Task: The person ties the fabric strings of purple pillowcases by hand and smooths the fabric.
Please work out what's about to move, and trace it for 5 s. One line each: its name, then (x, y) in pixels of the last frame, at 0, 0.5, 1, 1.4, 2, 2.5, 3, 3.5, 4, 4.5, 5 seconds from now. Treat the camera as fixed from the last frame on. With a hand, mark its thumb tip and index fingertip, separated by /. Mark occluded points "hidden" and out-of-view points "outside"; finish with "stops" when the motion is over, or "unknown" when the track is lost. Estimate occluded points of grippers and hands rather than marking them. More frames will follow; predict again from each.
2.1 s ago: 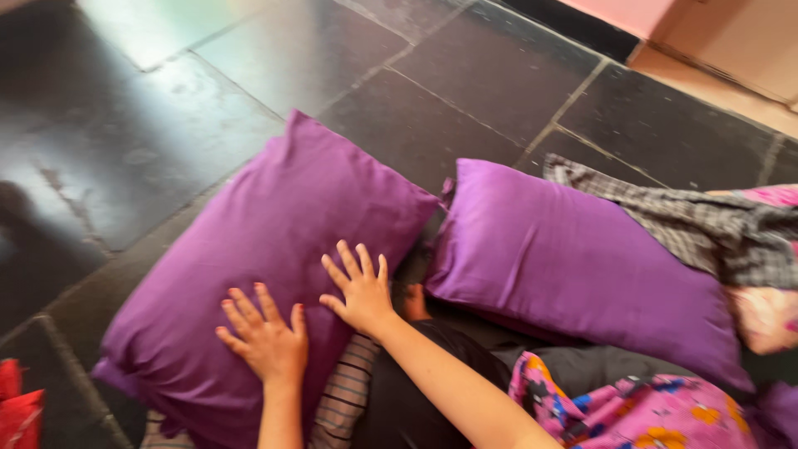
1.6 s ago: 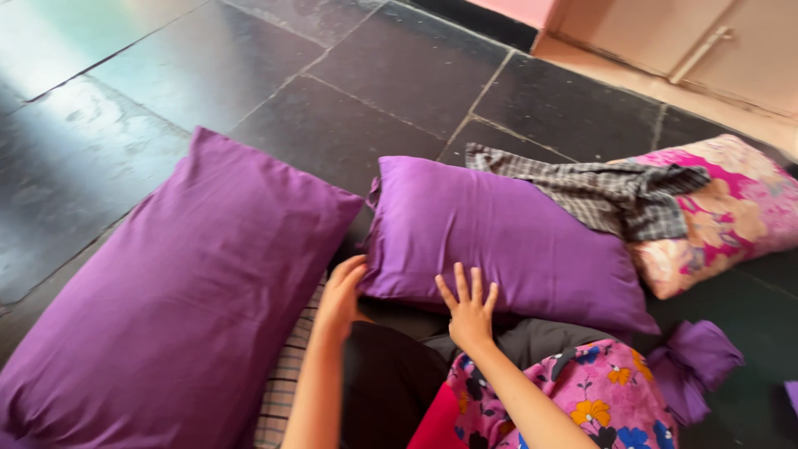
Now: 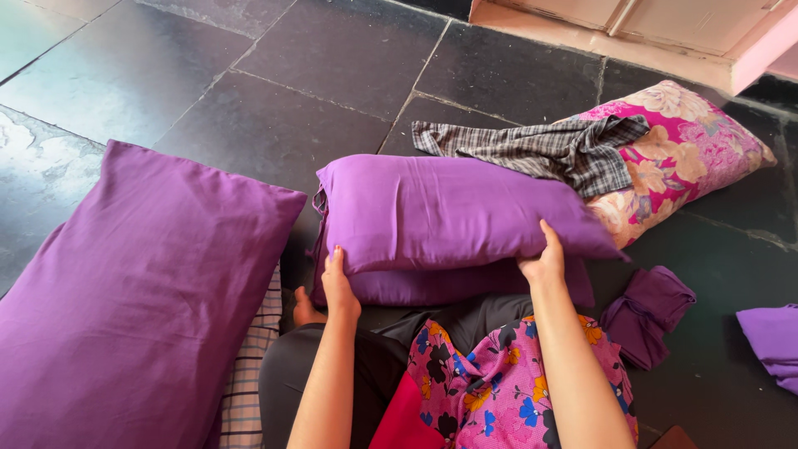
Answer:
small purple pillow: (459, 215) (466, 266) (455, 331) (458, 333) (447, 335) (449, 332) (449, 332) (448, 335) (450, 362) (452, 369) (436, 364)
left hand: (337, 251)/(342, 246) (277, 346)/(285, 317) (274, 426)/(285, 422) (256, 431)/(257, 428) (333, 337)/(338, 308) (321, 330)/(328, 305) (336, 331)/(319, 300) (317, 327)/(275, 311) (254, 374)/(230, 359) (455, 377)/(441, 329) (385, 347)/(358, 300)
right hand: (543, 220)/(536, 219) (570, 303)/(560, 276) (568, 354)/(609, 345) (343, 395)/(345, 330) (368, 395)/(368, 343) (333, 356)/(338, 303) (456, 328)/(463, 290) (573, 278)/(577, 274) (616, 372)/(607, 327) (472, 347)/(468, 310) (535, 306)/(547, 270)

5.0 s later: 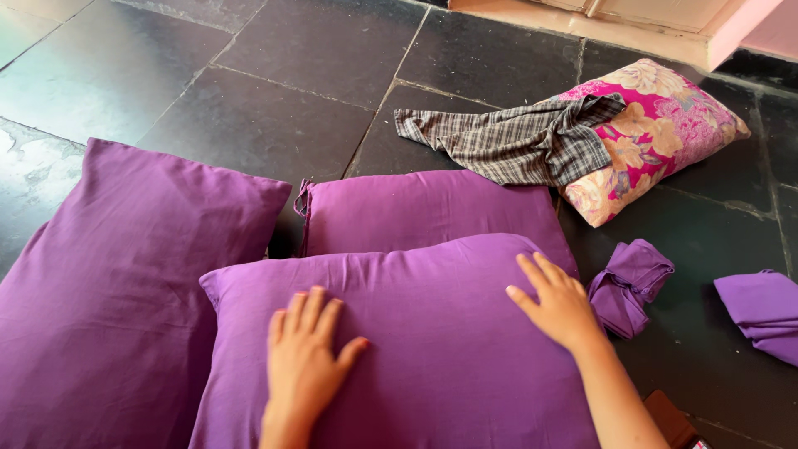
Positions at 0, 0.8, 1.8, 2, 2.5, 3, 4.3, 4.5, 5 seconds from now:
small purple pillow: (405, 355) (414, 356) (408, 355) (410, 357) (407, 359) (415, 359) (426, 316) (415, 342) (405, 332)
left hand: (362, 342)/(333, 297) (415, 376)/(406, 332) (411, 372)/(401, 330) (410, 373)/(399, 331) (417, 381)/(408, 324) (297, 281)/(281, 261) (118, 401)/(163, 382) (149, 410)/(183, 395) (387, 340)/(389, 308)
right hand: (513, 292)/(523, 256) (512, 242)/(538, 179) (487, 279)/(476, 250) (475, 295)/(468, 257) (457, 314)/(449, 273) (498, 266)/(501, 240) (715, 363)/(669, 352) (614, 327)/(573, 324) (388, 380)/(393, 333)

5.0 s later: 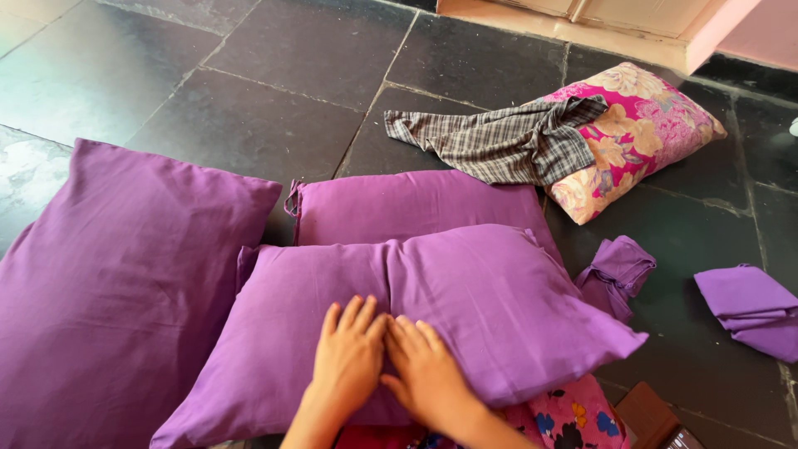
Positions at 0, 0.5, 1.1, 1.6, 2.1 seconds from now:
small purple pillow: (399, 331) (408, 328) (410, 351) (415, 352) (414, 346)
left hand: (381, 338)/(383, 307) (275, 308)/(246, 284) (282, 417)/(216, 382) (294, 379)/(241, 336) (390, 345)/(378, 284)
right hand: (382, 378)/(386, 331) (510, 275)/(526, 245) (552, 359)/(567, 293) (446, 325)/(446, 283) (458, 335)/(450, 295)

